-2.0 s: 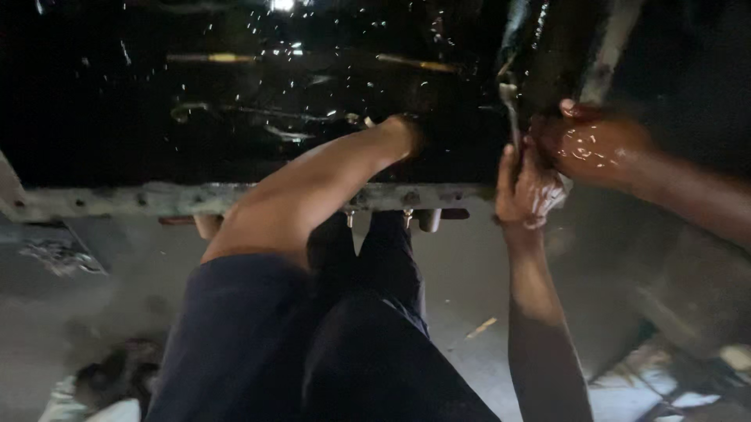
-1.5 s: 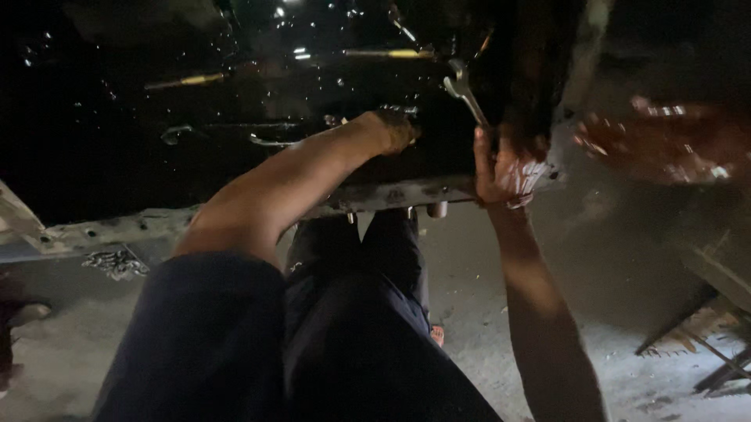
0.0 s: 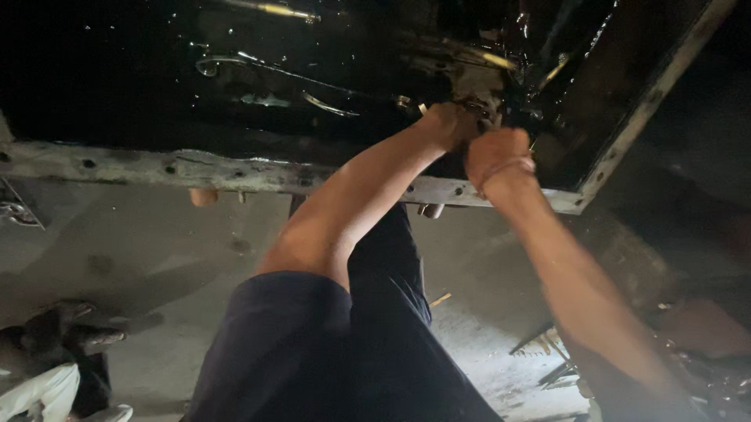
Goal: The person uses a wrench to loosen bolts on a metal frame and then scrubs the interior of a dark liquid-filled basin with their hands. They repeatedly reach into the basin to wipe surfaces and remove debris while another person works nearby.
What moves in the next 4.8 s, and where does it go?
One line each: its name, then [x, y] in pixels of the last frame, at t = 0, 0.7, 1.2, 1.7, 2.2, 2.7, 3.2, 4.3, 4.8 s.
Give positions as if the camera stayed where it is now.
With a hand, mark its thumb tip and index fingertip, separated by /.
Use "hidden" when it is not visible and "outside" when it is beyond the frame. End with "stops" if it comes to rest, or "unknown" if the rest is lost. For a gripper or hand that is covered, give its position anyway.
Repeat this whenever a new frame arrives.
silver open-end wrench: hidden hidden [503, 151] [508, 139] [495, 137] [492, 135] [496, 134] stops
left hand: [470, 131]/[469, 128] [453, 141]/[453, 140] [442, 138]/[441, 137] [416, 139]/[417, 138] [389, 142]/[401, 145] [387, 141]/[395, 140] [407, 145]/[400, 140] [414, 142]/[403, 136] [409, 148]/[401, 144]
right hand: [475, 167]/[483, 167] [496, 157]/[510, 167] [520, 169]/[541, 181] [517, 153]/[522, 170] [502, 157]/[512, 170] [496, 157]/[508, 165] [502, 153]/[513, 168] stops

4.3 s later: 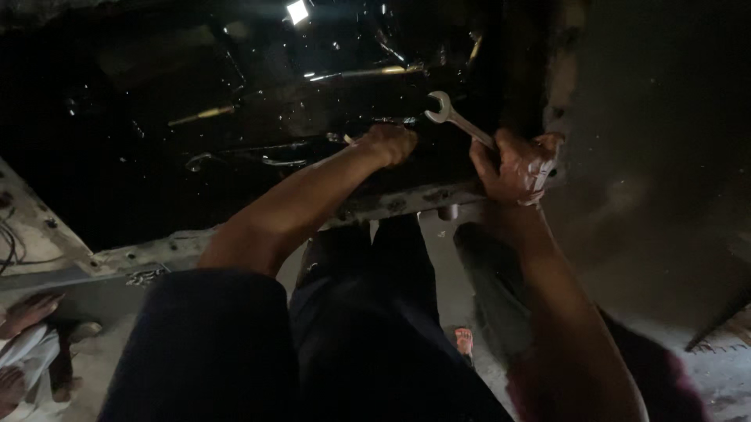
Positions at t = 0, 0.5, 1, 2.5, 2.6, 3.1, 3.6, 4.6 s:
left hand: [414, 151]/[405, 149] [410, 159]/[405, 157] [403, 156]/[407, 152] [387, 155]/[394, 136] [390, 152]/[390, 138] [404, 147]/[399, 139] [411, 149]/[401, 148] [396, 141]/[388, 141]

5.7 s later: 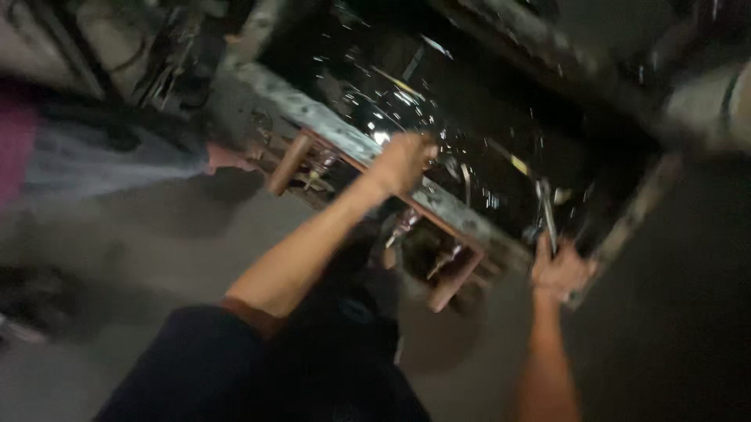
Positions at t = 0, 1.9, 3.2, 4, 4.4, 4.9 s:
silver open-end wrench: hidden hidden [627, 254] [607, 265] [606, 260] [614, 265]
left hand: [441, 156]/[447, 154] [221, 53]/[229, 54] [459, 216]/[458, 207] [445, 218]/[430, 208] [476, 220]/[462, 196] [527, 184]/[518, 163]
right hand: [546, 234]/[558, 245] [321, 103]/[331, 117] [605, 260]/[599, 274] [590, 269]/[578, 280] stops

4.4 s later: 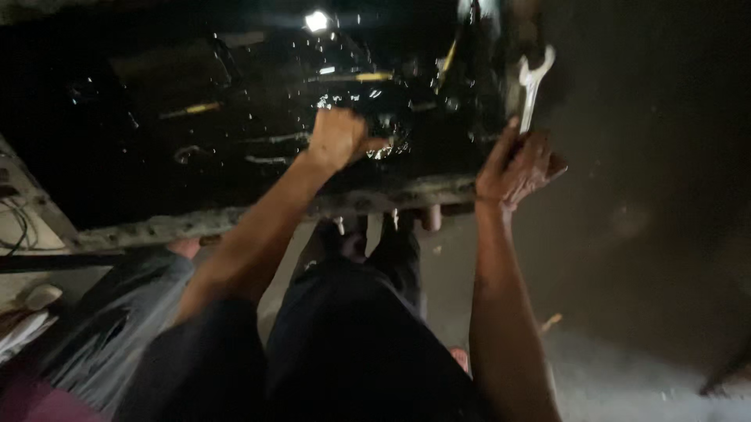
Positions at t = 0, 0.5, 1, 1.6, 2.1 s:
silver open-end wrench: [529, 101] [545, 93] [534, 102] [511, 74] [577, 120]
left hand: [387, 151]/[360, 136] [392, 91]/[373, 66] [350, 120]/[350, 61] [397, 116]/[377, 99] [379, 101]/[359, 97]
right hand: [512, 129]/[511, 142] [524, 119]/[522, 135] [518, 125]/[516, 144] [494, 110]/[504, 105] [588, 151]/[586, 168]

